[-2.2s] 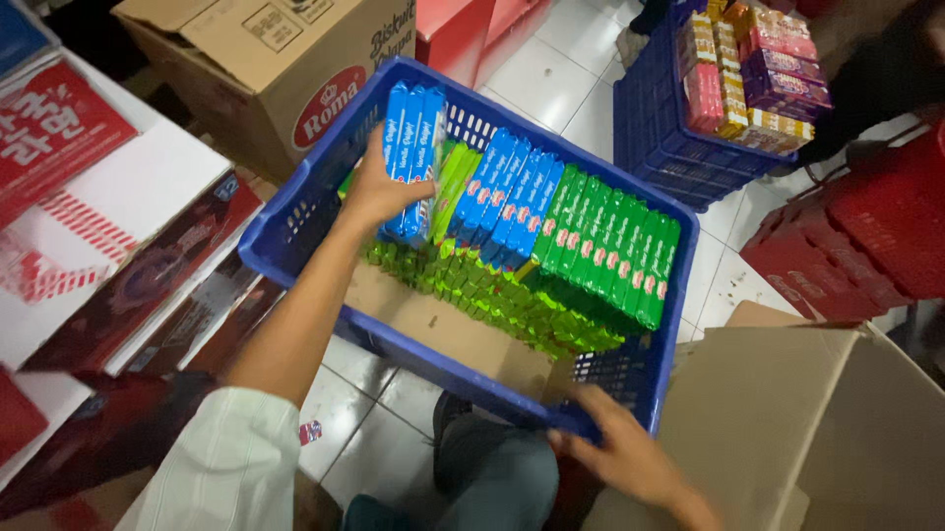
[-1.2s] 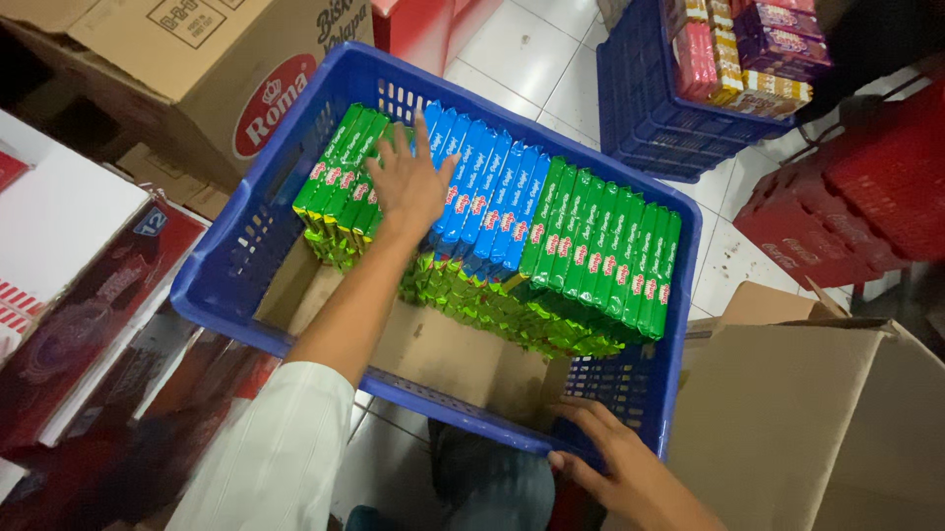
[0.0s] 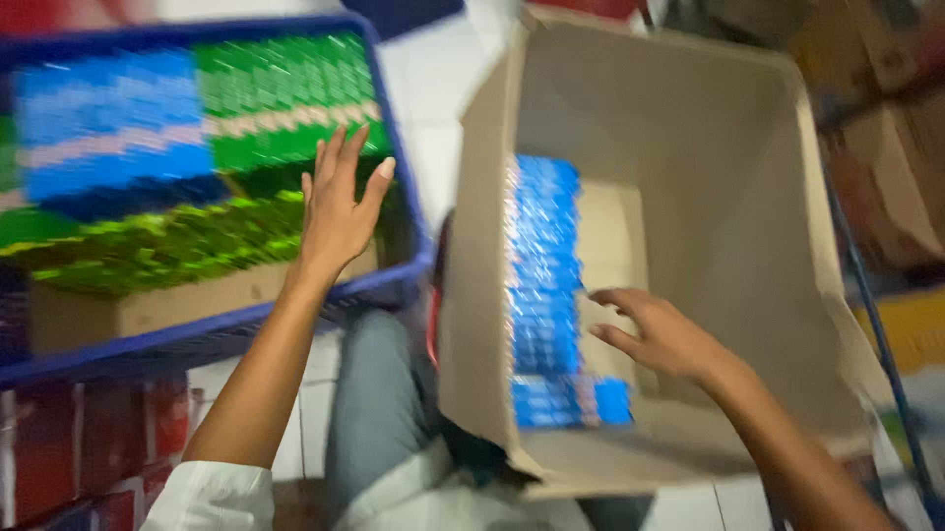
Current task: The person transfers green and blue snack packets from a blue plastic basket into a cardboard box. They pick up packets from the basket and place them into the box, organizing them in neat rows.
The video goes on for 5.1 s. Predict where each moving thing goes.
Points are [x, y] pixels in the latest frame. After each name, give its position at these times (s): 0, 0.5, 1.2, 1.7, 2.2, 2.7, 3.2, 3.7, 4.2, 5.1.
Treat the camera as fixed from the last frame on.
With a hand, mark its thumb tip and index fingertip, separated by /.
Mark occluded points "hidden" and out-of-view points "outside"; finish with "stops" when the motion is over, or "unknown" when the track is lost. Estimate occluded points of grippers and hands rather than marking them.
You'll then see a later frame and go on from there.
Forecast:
bunch of blue Tango wafer packets: [569, 400] [544, 389] [545, 369] [598, 299] [597, 239] [151, 284] [71, 244] outside [11, 142] outside
left hand: [391, 167]/[365, 131] [457, 212]/[448, 185] [455, 211]/[448, 184] [445, 212]/[439, 185] [431, 222]/[414, 173] [200, 246]/[197, 224] [118, 243]/[62, 235] [35, 163]/outside [68, 140]/outside [128, 108]/[15, 95]
right hand: [595, 326]/[593, 298] [556, 416]/[534, 355] [569, 400]/[550, 336] [602, 342]/[615, 290] [601, 211]/[618, 180] [209, 339]/[219, 236] [227, 318]/[175, 248] [332, 326]/[306, 290] [345, 312]/[325, 284] [338, 303]/[323, 281]

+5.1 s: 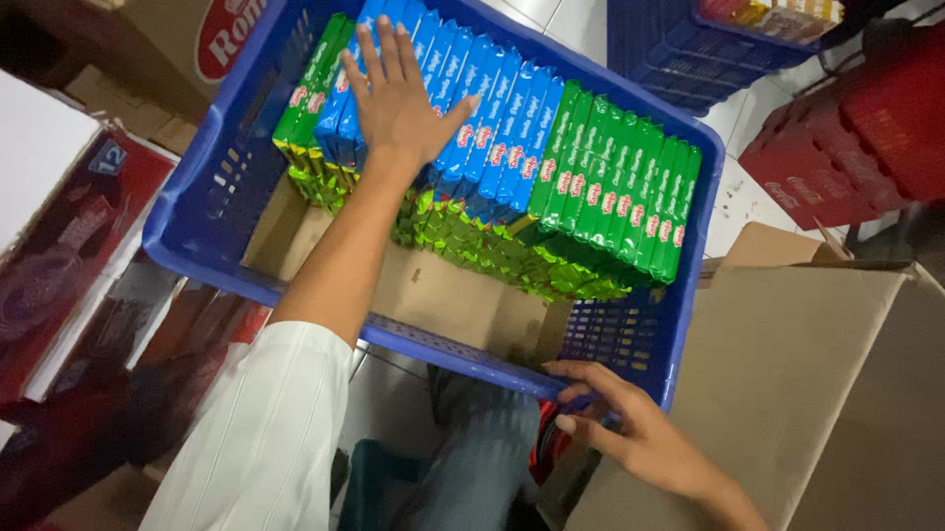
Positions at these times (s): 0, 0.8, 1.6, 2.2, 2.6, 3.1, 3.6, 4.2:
bunch of blue Tango wafer packets: hidden [783, 389] [783, 389] [783, 389] [777, 365] [766, 360] [763, 360] [830, 403]
left hand: [477, 98]/[399, 29] [647, 265]/[639, 193] [670, 350]/[674, 323] [673, 346]/[683, 333] [675, 350]/[687, 337] [677, 351]/[690, 339] [674, 353]/[682, 339] [667, 343]/[676, 331]
right hand: [564, 420]/[547, 373] outside outside [757, 390]/[760, 371] [715, 353]/[732, 332] [709, 354]/[723, 327] [700, 356]/[716, 318] [756, 404]/[786, 361]

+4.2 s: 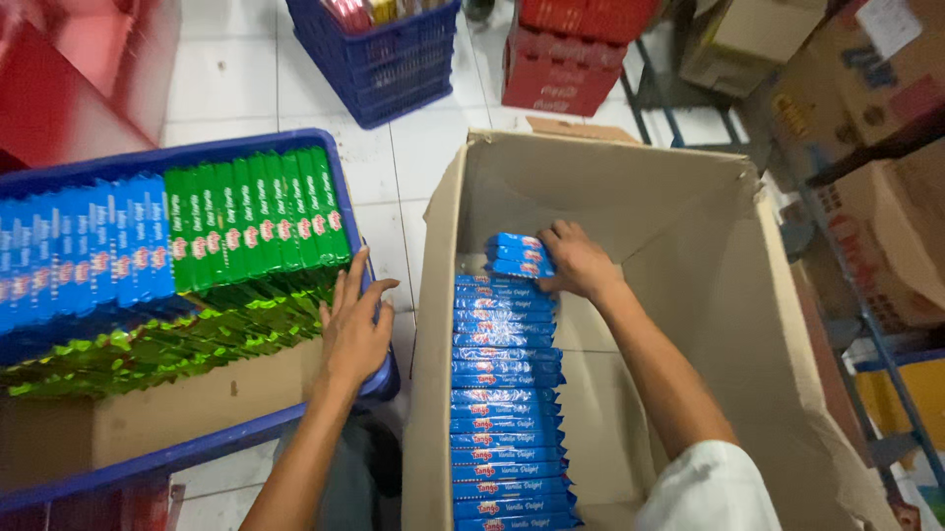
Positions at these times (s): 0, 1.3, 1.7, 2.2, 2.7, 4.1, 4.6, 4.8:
bunch of blue Tango wafer packets: [532, 257] [128, 517] outside outside outside stops
left hand: [386, 302]/[397, 286] [218, 507]/[155, 442] outside outside outside outside outside outside
right hand: [544, 288]/[541, 240] [189, 525]/[95, 451] [267, 407]/[205, 364] [314, 405]/[276, 362] [353, 400]/[318, 357] [348, 396]/[316, 351] [339, 409]/[315, 363] [337, 422]/[310, 376]

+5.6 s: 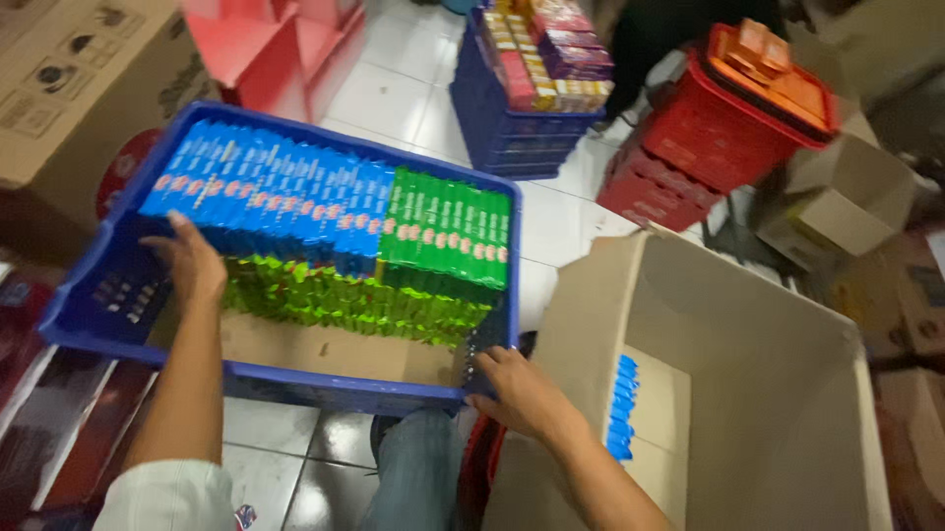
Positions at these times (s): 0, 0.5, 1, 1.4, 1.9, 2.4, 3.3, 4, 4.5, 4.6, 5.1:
bunch of blue Tango wafer packets: hidden [620, 369] [620, 369] [620, 369] [620, 369] [620, 369] [596, 347] [695, 387] [601, 379] [545, 361] [437, 302]
left hand: [173, 218]/[140, 246] [232, 238]/[170, 254] [276, 250]/[214, 262] [284, 251]/[223, 264] [322, 274]/[307, 259] [507, 338]/[487, 333] [489, 349]/[486, 337] [500, 346]/[485, 337] [442, 302]/[485, 314] [408, 289]/[460, 317] [405, 297]/[373, 264]
right hand: [471, 400]/[479, 376] [471, 388]/[493, 371] [478, 385]/[492, 362] [481, 377]/[493, 354] [636, 374]/[621, 354] [651, 440]/[649, 426] [582, 378]/[601, 340] [688, 411]/[726, 396] [613, 387]/[647, 345] [553, 361]/[565, 329] [510, 349]/[514, 310]

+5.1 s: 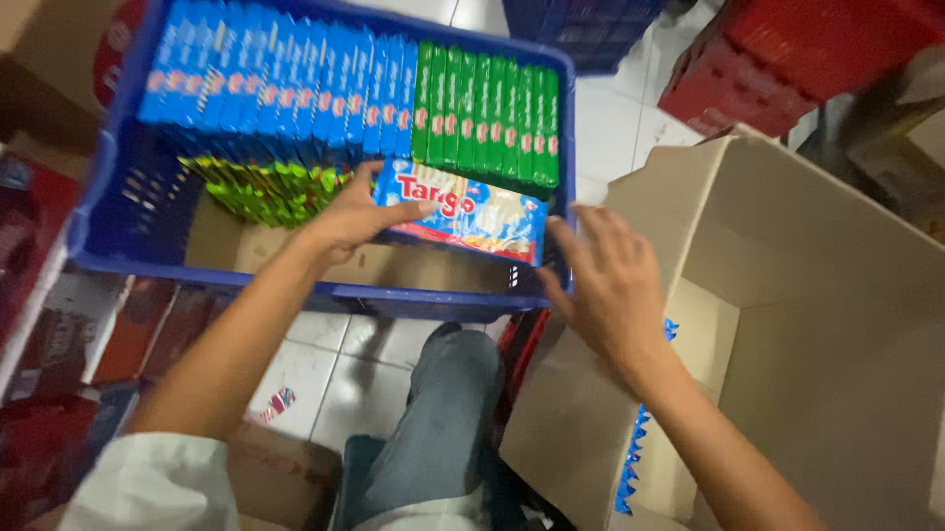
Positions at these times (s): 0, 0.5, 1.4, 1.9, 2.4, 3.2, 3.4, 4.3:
bunch of blue Tango wafer packets: [461, 212] [437, 253] [441, 272] [472, 259] [443, 259] stops
bunch of blue Tango wafer packets: [653, 331] [653, 331] [653, 331] [653, 331] [624, 318] [630, 303] [673, 293] [555, 223]
left hand: [424, 207]/[390, 171] [430, 245]/[423, 244] [429, 251]/[408, 281] [482, 247]/[449, 243] [536, 272]/[525, 248] [533, 258]/[526, 241] [529, 257]/[524, 239] [489, 216]/[495, 215]
right hand: [545, 266]/[552, 220] [573, 270]/[589, 232] [570, 303]/[584, 261] [748, 268]/[749, 259] [619, 332]/[623, 306] [610, 324]/[635, 291] [668, 321]/[699, 286] [565, 240]/[527, 243]

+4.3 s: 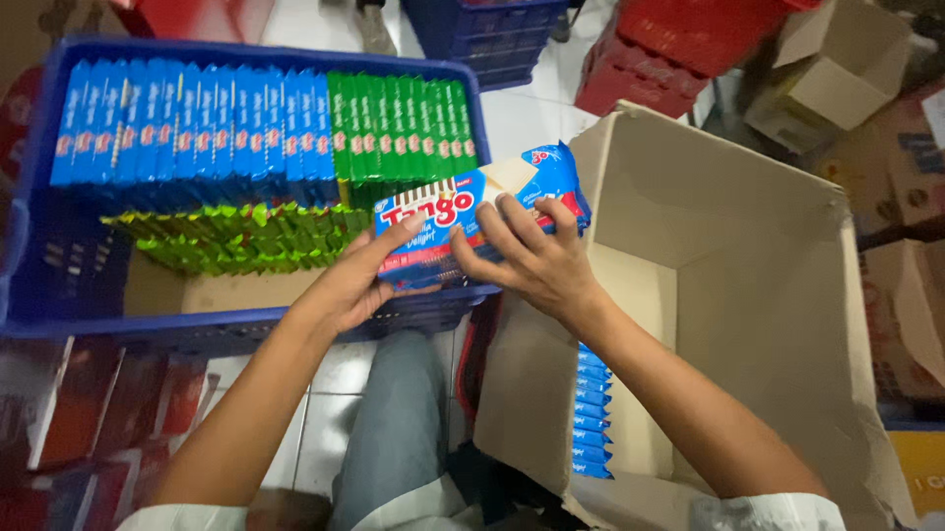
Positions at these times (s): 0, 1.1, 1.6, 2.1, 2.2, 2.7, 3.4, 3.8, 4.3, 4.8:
bunch of blue Tango wafer packets: [480, 215] [341, 287] [323, 316] [348, 338] [360, 340] [405, 318] [407, 317] [410, 318] [410, 318] hidden
bunch of blue Tango wafer packets: [594, 366] [594, 366] [594, 366] [594, 366] [594, 366] [594, 366] [594, 366] [594, 366] [594, 366] [575, 316]
left hand: [418, 220]/[428, 221] [339, 274]/[329, 290] [304, 289]/[285, 310] [291, 358]/[330, 329] [298, 364]/[336, 314] [381, 308]/[374, 324] [375, 338]/[397, 311] [379, 341]/[407, 325] [440, 276]/[440, 263] [497, 266]/[477, 237]
right hand: [492, 229]/[457, 237] [482, 259]/[477, 230] [477, 264]/[475, 236] [474, 267]/[471, 243] [477, 269]/[474, 241] [477, 269]/[474, 238] [494, 252]/[500, 222] [490, 250]/[493, 219] [650, 264]/[659, 245] [553, 335]/[566, 300]

